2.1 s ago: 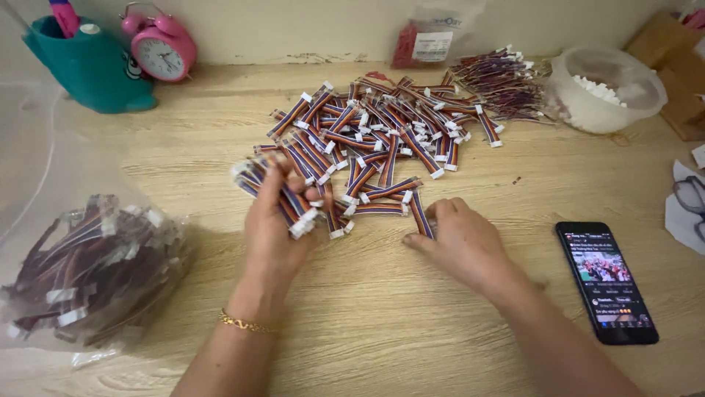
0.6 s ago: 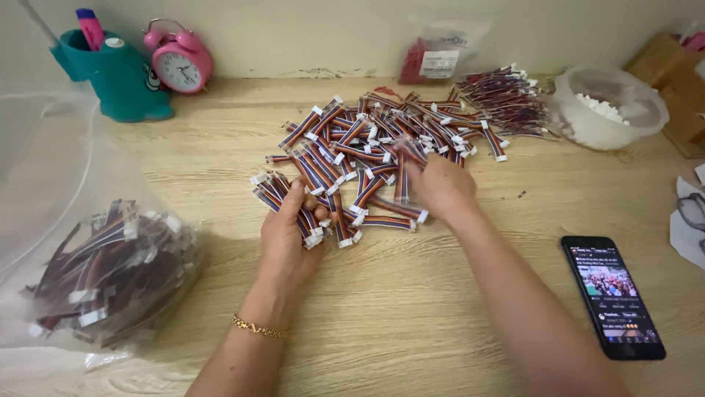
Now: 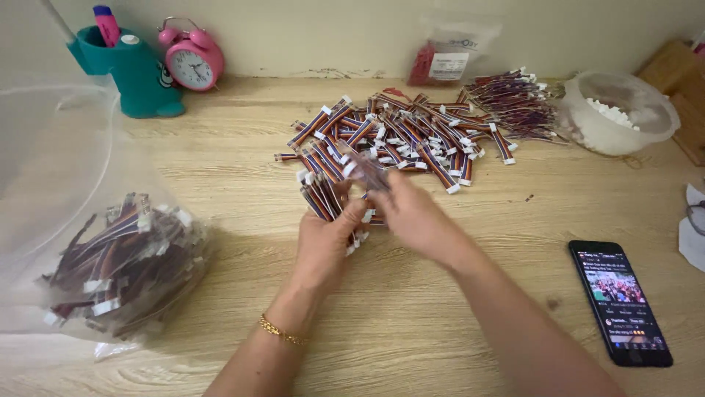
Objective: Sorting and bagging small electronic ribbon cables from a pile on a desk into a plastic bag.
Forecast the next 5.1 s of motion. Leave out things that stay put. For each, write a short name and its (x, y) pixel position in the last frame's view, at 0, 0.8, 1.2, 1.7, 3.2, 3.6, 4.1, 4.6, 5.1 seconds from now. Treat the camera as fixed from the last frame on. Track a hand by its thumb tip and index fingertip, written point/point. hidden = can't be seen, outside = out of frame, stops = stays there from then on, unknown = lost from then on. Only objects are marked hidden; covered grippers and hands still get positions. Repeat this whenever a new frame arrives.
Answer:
bundle of striped ribbon cables: (331, 207) (319, 206) (281, 205) (310, 207) (285, 198) (266, 199) (266, 199) (258, 198) (260, 198)
left hand: (368, 197)/(358, 192) (339, 191)/(342, 189) (293, 181)/(298, 182) (334, 189)/(335, 186) (294, 178)/(298, 170) (277, 180)/(281, 174) (277, 178)/(278, 173) (269, 178)/(270, 173) (272, 177)/(273, 173)
right hand: (373, 201)/(370, 199) (351, 236)/(346, 219) (401, 247)/(403, 213) (430, 236)/(427, 228) (443, 176)/(446, 160) (442, 165)/(427, 149) (396, 185)/(394, 181) (332, 216)/(349, 207) (356, 222)/(367, 212)

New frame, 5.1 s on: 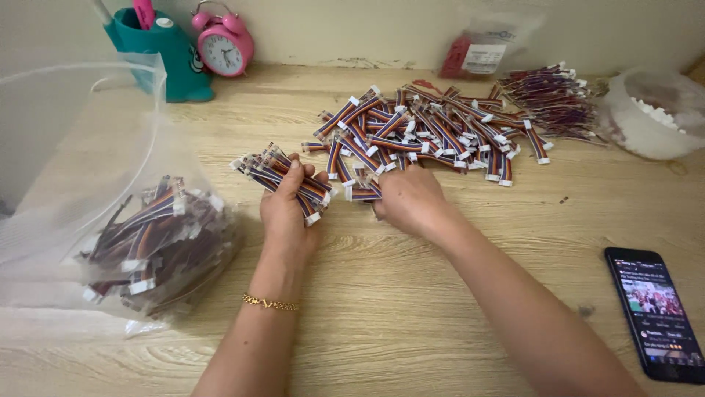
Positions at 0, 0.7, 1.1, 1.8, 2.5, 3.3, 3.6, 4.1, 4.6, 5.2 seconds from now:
bundle of striped ribbon cables: (285, 183) (290, 186) (337, 193) (343, 189) (303, 183) (321, 188) (332, 188) (270, 173) (259, 176) (318, 183)
left hand: (298, 163)/(299, 158) (303, 167)/(302, 163) (361, 181)/(356, 176) (368, 184)/(367, 199) (312, 161)/(321, 168) (335, 170)/(338, 177) (352, 175)/(356, 184) (289, 156)/(295, 168) (277, 156)/(282, 168) (346, 170)/(343, 182)
right hand: (379, 212)/(390, 203) (362, 206)/(378, 195) (379, 191)/(379, 209) (364, 163)/(365, 143) (418, 243)/(431, 190) (468, 216)/(476, 216) (427, 244)/(445, 220) (414, 195)/(416, 193) (327, 150)/(336, 145) (400, 197)/(389, 207)

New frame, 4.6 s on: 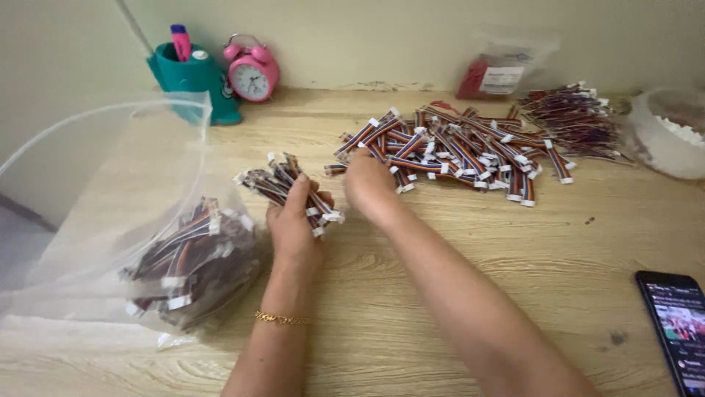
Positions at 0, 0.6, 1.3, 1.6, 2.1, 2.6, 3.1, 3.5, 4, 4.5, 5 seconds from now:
clear zip bag of ribbon cables: (165, 240) (165, 240) (165, 240) (165, 240) (165, 240) (165, 240) (196, 254) (201, 243) (196, 233) (191, 222) (196, 209)
bundle of striped ribbon cables: (291, 194) (347, 201) (389, 213) (395, 211) (382, 202) outside (22, 166) (52, 215) (129, 249) hidden hidden
left hand: (308, 176)/(313, 187) (375, 189)/(371, 200) (409, 206)/(404, 215) (412, 212)/(410, 219) (338, 187)/(399, 179) (41, 349)/(58, 291) outside outside outside outside outside
right hand: (352, 169)/(361, 164) (428, 215)/(416, 225) (435, 213)/(423, 208) (416, 206)/(407, 198) (360, 231)/(360, 210) outside (72, 243)/(58, 229) (85, 247)/(81, 229) (147, 271)/(105, 246) (173, 119)/(196, 147) (182, 123)/(186, 143)

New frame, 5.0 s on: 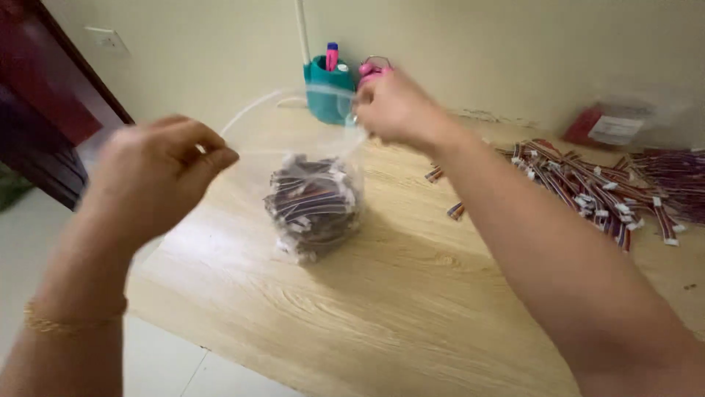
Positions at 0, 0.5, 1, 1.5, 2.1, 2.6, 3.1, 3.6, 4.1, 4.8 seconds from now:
clear zip bag of ribbon cables: (306, 185) (289, 203) (286, 215) stops
bundle of striped ribbon cables: hidden hidden hidden hidden hidden (579, 300) (529, 243) (524, 253) (527, 260) (535, 246)
pile of loose striped ribbon cables: (578, 187) (578, 187) (578, 187) (581, 178) (604, 219) (586, 201) stops
left hand: (234, 152)/(230, 158) (230, 173)/(221, 174) (488, 198)/(489, 151) (532, 166)/(509, 151) (548, 222)/(526, 206) (494, 229)/(501, 214) (485, 234)/(496, 220) (482, 239)/(499, 217) (489, 239)/(497, 218) (527, 252)/(536, 230)
right hand: (356, 111)/(352, 126) (358, 109)/(352, 121) (546, 170)/(554, 143) (577, 215)/(605, 200) (613, 234)/(619, 209) (580, 316)/(582, 298) (512, 247)/(535, 249) (520, 265)/(533, 263) (522, 272)/(548, 270) (553, 247)/(533, 246)

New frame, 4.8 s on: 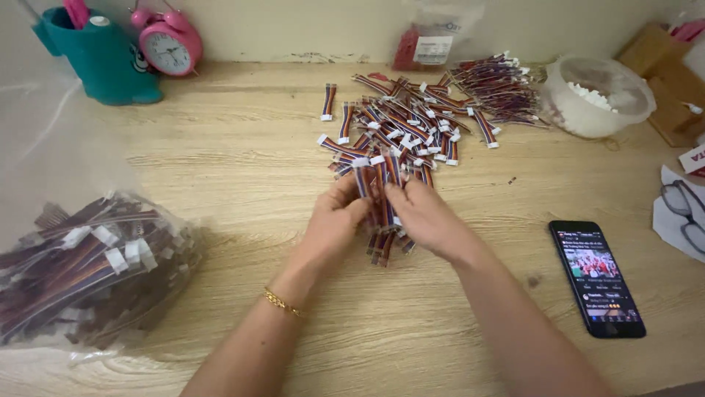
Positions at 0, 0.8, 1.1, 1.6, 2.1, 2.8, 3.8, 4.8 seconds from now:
bundle of striped ribbon cables: (380, 193) (352, 195) (362, 209) (318, 190) (319, 193) (312, 192) (299, 184) (313, 177)
left hand: (374, 202)/(378, 176) (357, 176)/(363, 182) (370, 191)/(379, 195) (317, 164)/(322, 163) (318, 169)/(324, 167) (312, 167)/(319, 166) (295, 163)/(301, 160) (323, 161)/(330, 160)
right hand: (394, 189)/(380, 193) (365, 258)/(372, 136) (371, 274)/(346, 150) (410, 229)/(411, 201) (432, 214)/(422, 203) (393, 169)/(389, 168) (368, 176)/(367, 172) (344, 205)/(335, 157)

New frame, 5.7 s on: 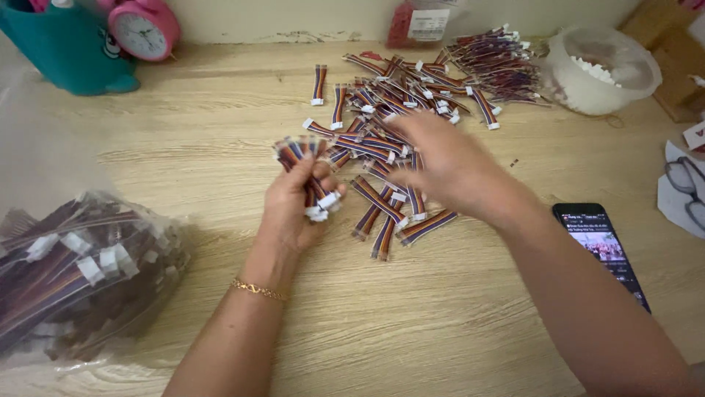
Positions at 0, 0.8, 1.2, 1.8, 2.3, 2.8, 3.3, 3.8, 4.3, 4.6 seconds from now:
bundle of striped ribbon cables: (307, 176) (304, 177) (303, 179) (302, 178) (301, 178) (301, 178) (292, 176) (290, 177) (334, 174) (325, 169)
left hand: (312, 153)/(323, 147) (307, 154)/(317, 147) (306, 153)/(315, 149) (304, 153)/(314, 149) (304, 153)/(314, 149) (303, 153)/(313, 148) (291, 151)/(301, 145) (291, 151)/(299, 144) (337, 158)/(337, 154) (356, 164)/(342, 151)
right hand: (386, 180)/(385, 122) (410, 198)/(413, 189) (417, 193)/(417, 176) (365, 231)/(387, 222) (453, 226)/(441, 214) (393, 237)/(394, 240) (354, 266)/(363, 259) (373, 211)/(373, 207) (351, 178)/(349, 168) (337, 196)/(342, 170)

